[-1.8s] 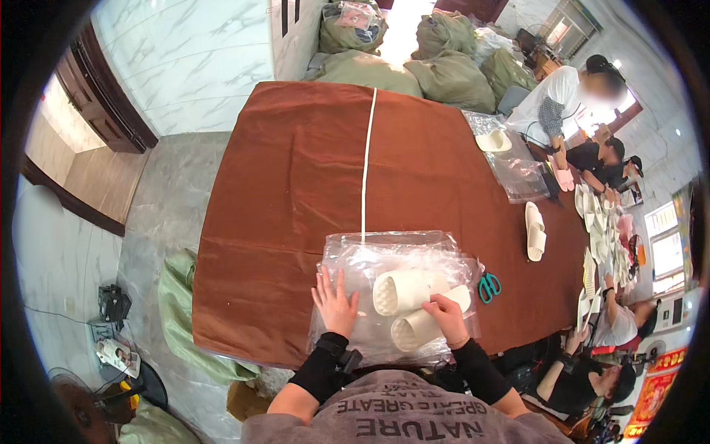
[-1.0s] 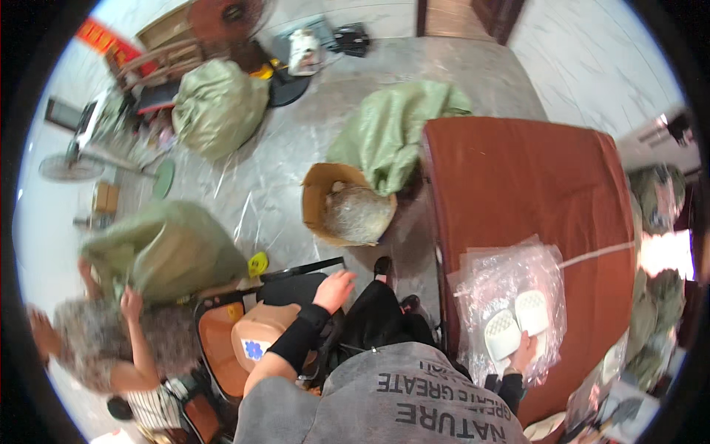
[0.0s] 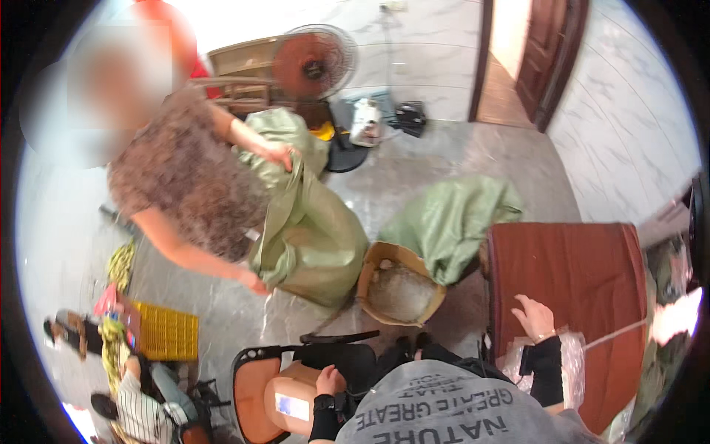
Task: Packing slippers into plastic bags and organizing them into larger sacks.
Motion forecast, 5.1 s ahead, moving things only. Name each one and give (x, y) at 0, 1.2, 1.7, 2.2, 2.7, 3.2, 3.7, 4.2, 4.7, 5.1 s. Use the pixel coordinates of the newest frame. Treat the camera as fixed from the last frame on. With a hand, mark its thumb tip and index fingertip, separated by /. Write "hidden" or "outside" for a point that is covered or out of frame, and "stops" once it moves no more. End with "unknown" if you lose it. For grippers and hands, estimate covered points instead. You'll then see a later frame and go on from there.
green woven sack: (311, 242) (325, 236) (300, 209) (289, 75) (414, 173) (411, 217) (453, 199) (579, 176) (580, 316) (544, 115)
left hand: (338, 370)/(335, 365) (358, 289)/(358, 282) (305, 320)/(308, 321) (299, 204)/(302, 202) (285, 98)/(294, 95) (333, 32)/(362, 48) (381, 168)/(385, 159) (456, 76)/(457, 79) (580, 194)/(616, 192) (475, 40)/(492, 30)
right hand: (515, 312)/(520, 299) (389, 291)/(382, 260) (319, 244)/(315, 233) (245, 72)/(250, 64) unknown

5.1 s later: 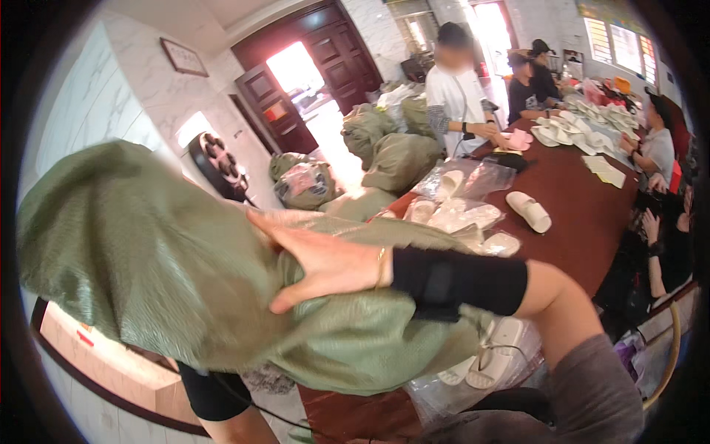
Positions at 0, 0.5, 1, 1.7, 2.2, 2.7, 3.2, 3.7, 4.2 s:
green woven sack: (244, 283) (237, 238) (214, 319) (325, 380) (331, 355) (286, 379) (249, 395) stops
pile of bagged slippers: (455, 222) (455, 222) (455, 222) (455, 222) (455, 222) (455, 222) (303, 355) (354, 303) (384, 268)
left hand: (179, 345)/(169, 326) (214, 349)/(192, 329) (278, 422)/(277, 412) (275, 416)/(269, 410) (278, 384)/(268, 376) (291, 434)/(293, 417) (314, 408)/(318, 397) (368, 342)/(343, 334) (373, 327)/(361, 329)
right hand: (276, 305)/(256, 210) outside (137, 21)/(141, 24) (419, 272)/(416, 273) (463, 244)/(463, 246) (435, 255)/(434, 249) (375, 345)/(364, 344) (439, 264)/(432, 268) (456, 233)/(447, 222)

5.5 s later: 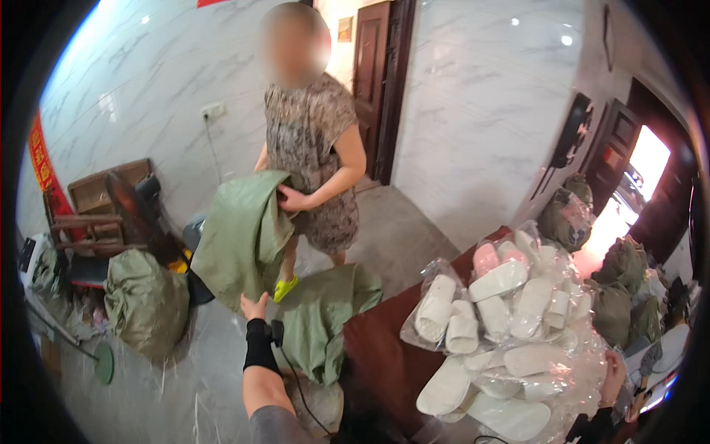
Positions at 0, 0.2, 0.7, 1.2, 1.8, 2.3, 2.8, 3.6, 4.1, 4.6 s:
green woven sack: (242, 239) (242, 239) (261, 250) (259, 316) (345, 355) (402, 347) (369, 319) (261, 300) hidden hidden
pile of bagged slippers: (521, 327) (521, 327) (521, 327) (521, 327) (521, 327) (521, 327) (521, 327) (521, 327) (521, 327) (525, 384)
left hand: (266, 294)/(240, 291) (284, 290)/(252, 279) (245, 264)/(247, 257) (365, 378)/(336, 356) (369, 406)/(394, 364) (300, 367)/(279, 348) (199, 300)/(195, 289) (174, 326)/(171, 322) (446, 428)/(472, 424) (499, 363)/(523, 358)
right hand: (610, 360)/(608, 357) (628, 326)/(625, 325) (472, 318)/(467, 314) (373, 302)/(355, 296) (440, 300)/(418, 298) (458, 395)/(436, 395) (458, 373)/(439, 364) (578, 363)/(574, 335) unknown

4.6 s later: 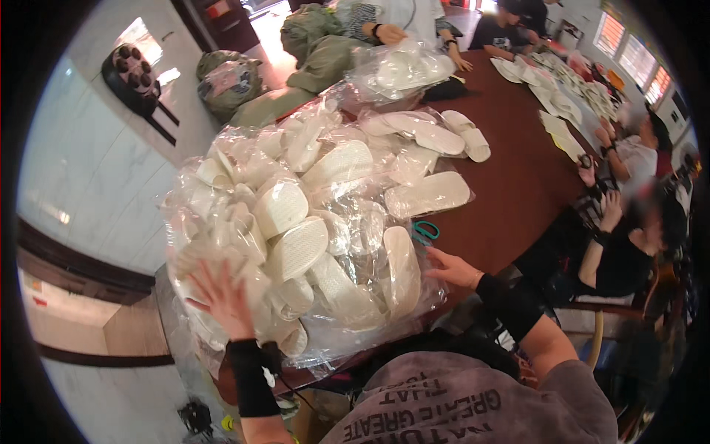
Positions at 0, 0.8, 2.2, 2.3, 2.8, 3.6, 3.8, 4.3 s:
pair of white slippers: hidden (396, 281) (396, 281) (396, 281) (397, 281) (526, 173) stops
pile of bagged slippers: (294, 228) (265, 222) (274, 219) stops
bagged pair of white slippers: (375, 283) (383, 115) hidden hidden hidden hidden hidden hidden
pair of white slippers: (427, 194) (427, 194) (427, 194) (427, 194) (427, 194) (427, 194) (423, 191) (496, 182)
clear plastic bag: (425, 189) (425, 189) (425, 189) (425, 189) (425, 189) (425, 189) (420, 184) (493, 177)
left hand: (235, 286)/(226, 264) (217, 273)/(201, 256) (358, 330)/(353, 306) (361, 327)/(355, 302) (348, 325)/(337, 303) (341, 326)/(329, 305) (344, 330)/(332, 308) unknown
right hand: (426, 277)/(425, 249) (423, 85)/(413, 62) (453, 265)/(455, 260) (457, 257)/(459, 250) (384, 294)/(381, 280) (452, 201)/(441, 185) (442, 202)/(429, 185) (514, 164)/(512, 162)

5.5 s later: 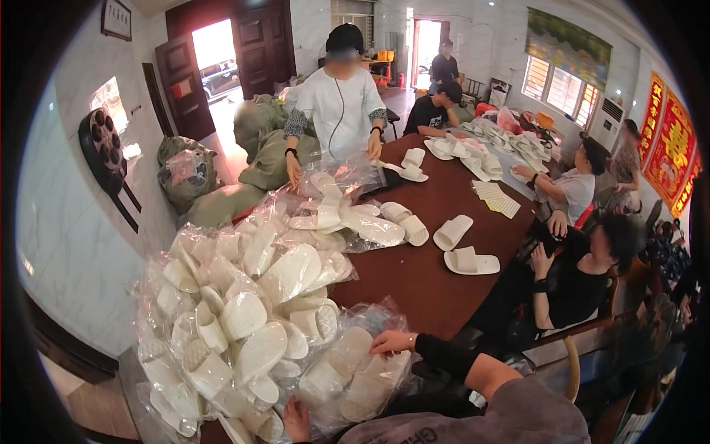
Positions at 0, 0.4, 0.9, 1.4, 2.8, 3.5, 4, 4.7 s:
pair of white slippers: (356, 374) (356, 373) (363, 365) (342, 386) (442, 272) (444, 265) stops
clear plastic bag: (359, 370) (361, 369) (357, 362) (341, 386) (349, 364) (349, 364) (349, 364) hidden
bagged pair of white slippers: (314, 320) (314, 320) (314, 320) (314, 320) (314, 320) (316, 312) (388, 264) (352, 368)
left hand: (305, 407)/(294, 399) (307, 408)/(296, 400) (315, 413)/(308, 404) (317, 421)/(306, 412) (315, 393)/(300, 381) (314, 397)/(298, 385) (316, 396)/(298, 383) (305, 400)/(294, 388)
right hand: (377, 346)/(375, 348) (378, 345)/(380, 349) (405, 330)/(397, 333) (351, 385)/(339, 382) (446, 267)/(444, 263) (325, 307)/(331, 294) (438, 246)/(428, 233) (408, 324)/(407, 325)

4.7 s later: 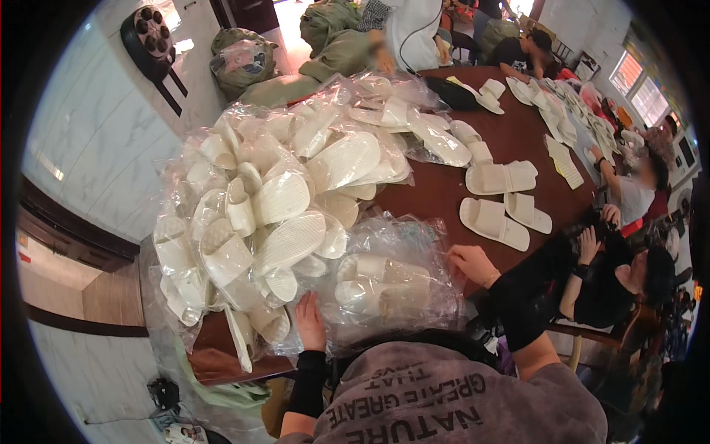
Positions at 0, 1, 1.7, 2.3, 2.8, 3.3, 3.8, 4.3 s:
bagged pair of white slippers: (383, 285) (386, 291) (379, 289) (385, 291) (388, 288) (381, 290) (388, 280) (405, 285)
left hand: (321, 308)/(312, 292) (322, 318)/(321, 311) (321, 319)/(323, 316) (324, 319)/(329, 317) (327, 313)/(330, 312) (317, 307)/(321, 306) (306, 311)/(304, 307) (348, 302)/(326, 281)
right hand: (453, 254)/(451, 255) (458, 276)/(450, 282) (464, 296)/(456, 284) (441, 290)/(436, 274) (447, 272)/(435, 268) (431, 291)/(425, 276) (412, 273)/(418, 252) (441, 270)/(436, 257)

